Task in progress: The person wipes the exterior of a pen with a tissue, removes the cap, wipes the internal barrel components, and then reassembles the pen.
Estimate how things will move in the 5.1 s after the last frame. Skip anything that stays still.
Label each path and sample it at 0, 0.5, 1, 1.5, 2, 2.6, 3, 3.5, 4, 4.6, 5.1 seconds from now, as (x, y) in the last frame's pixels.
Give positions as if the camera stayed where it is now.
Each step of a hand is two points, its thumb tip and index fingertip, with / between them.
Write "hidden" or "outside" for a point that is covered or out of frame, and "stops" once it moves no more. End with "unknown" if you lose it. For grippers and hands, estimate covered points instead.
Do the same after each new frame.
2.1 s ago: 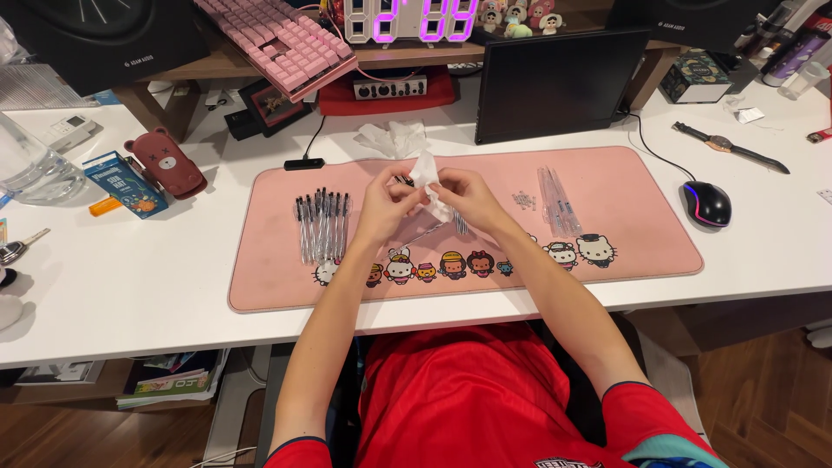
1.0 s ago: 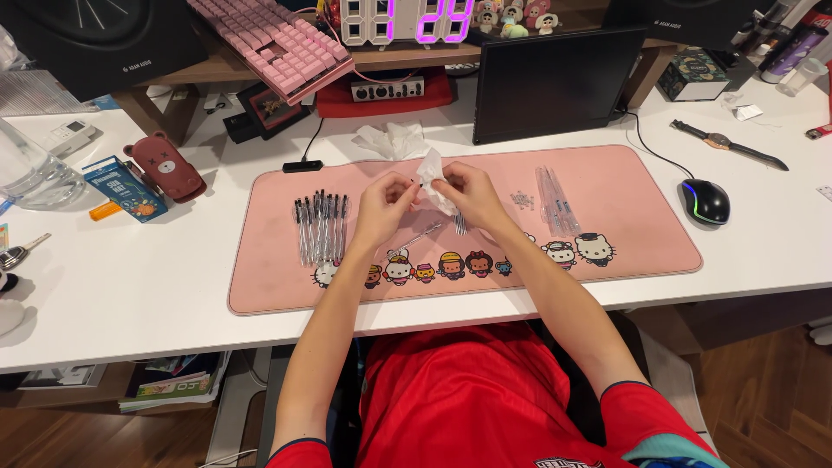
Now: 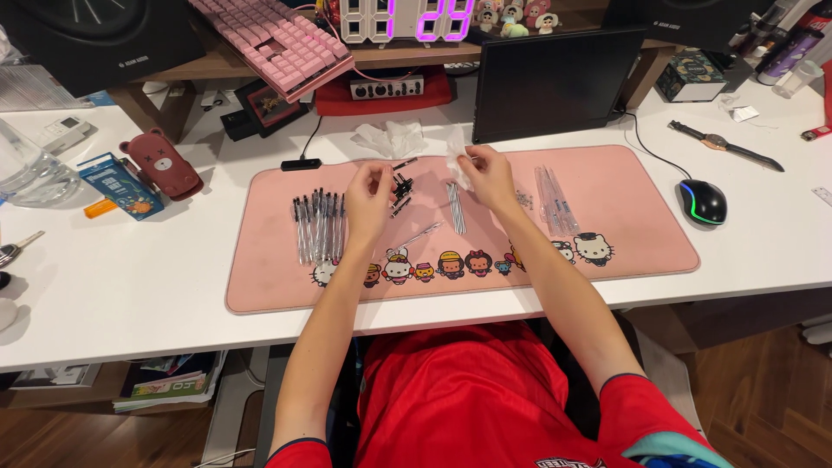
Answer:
white tissue: (459, 156) (431, 135) stops
black and clear pen cap: (404, 164) (413, 172) (426, 193) (443, 181) (455, 166) (449, 169) (445, 173) (433, 185) (428, 189) (445, 164) (436, 158)
clear pen with ink refill: (417, 235) (417, 235) (417, 235) (417, 235) (431, 227) (425, 225) (426, 220) (419, 217) (417, 217) (433, 195) (428, 189)
left hand: (387, 168)/(391, 175) (398, 175)/(397, 175) (420, 187)/(421, 178) (433, 201)/(424, 189) (434, 232)/(432, 226) (434, 199)/(440, 198) (438, 203)/(444, 199) (433, 194)/(437, 193) (428, 192)/(433, 192) (433, 201)/(441, 200) (430, 194)/(437, 191)
right hand: (460, 158)/(461, 149) (437, 155)/(438, 144) (423, 188)/(425, 178) (439, 172)/(434, 156) (462, 151)/(459, 143) (457, 153)/(452, 148) (451, 158)/(446, 152) (436, 170)/(433, 163) (433, 173)/(426, 169) (451, 157)/(449, 145) (427, 182)/(438, 140)

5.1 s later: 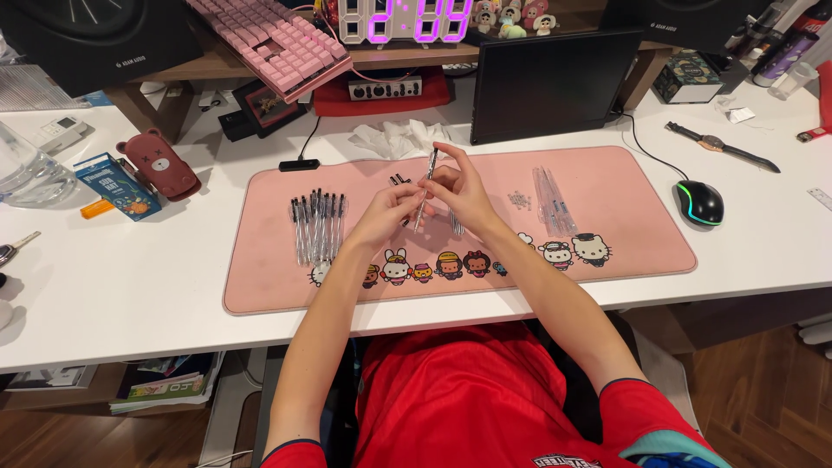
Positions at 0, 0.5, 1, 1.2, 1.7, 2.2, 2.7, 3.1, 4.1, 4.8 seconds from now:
black and clear pen cap: (433, 160) (432, 163) (438, 161) (437, 161) (452, 153) (420, 175) (396, 228) (404, 180) (432, 172) (471, 140)
clear pen with ink refill: (425, 191) (426, 194) (427, 191) (427, 191) (426, 172) (395, 167) (416, 203) (425, 172) (418, 202) (445, 154)
left hand: (427, 196)/(434, 193) (428, 195)/(434, 193) (431, 199)/(435, 197) (430, 199)/(433, 196) (391, 171)/(414, 172) (385, 167)/(393, 159) (422, 187)/(431, 198) (383, 161)/(415, 171) (419, 190)/(430, 193) (385, 166)/(409, 167)
right hand: (425, 184)/(435, 142) (426, 182)/(433, 145) (429, 179)/(435, 141) (429, 180)/(435, 141) (461, 150)/(461, 145) (429, 183)/(434, 175) (429, 178)/(425, 180) (456, 152)/(451, 158) (434, 173)/(423, 165) (477, 140)/(474, 143)

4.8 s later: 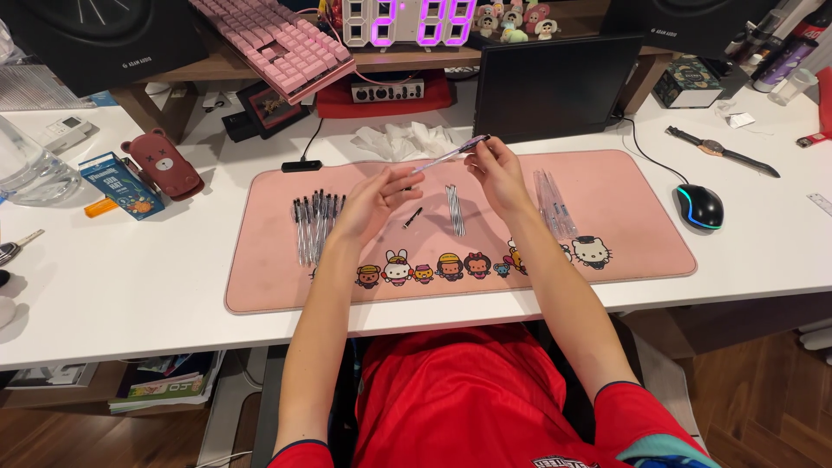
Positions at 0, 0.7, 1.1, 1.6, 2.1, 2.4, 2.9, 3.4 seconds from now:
black and clear pen cap: (473, 143) (431, 178) (434, 196) (359, 204) (300, 210) (300, 209) (298, 211) (295, 214)
clear pen with ink refill: (447, 156) (405, 174) (416, 220) (314, 195) (303, 236) (304, 236) (301, 236) (297, 237)
empty clear pen barrel: hidden hidden hidden hidden hidden (561, 203) (543, 160) (430, 131)
left hand: (388, 168)/(411, 169) (394, 173)/(399, 164) (422, 208)/(427, 196) (312, 211)/(310, 200) (315, 223)/(305, 218) (315, 220)/(304, 219) (323, 196)/(317, 198) (434, 163)/(439, 163)
right hand: (479, 143)/(476, 145) (434, 185)/(430, 180) (436, 198)/(428, 188) (476, 197)/(471, 174) (570, 198)/(574, 196) (558, 202)/(569, 207) (548, 178)/(552, 180) (433, 153)/(429, 156)

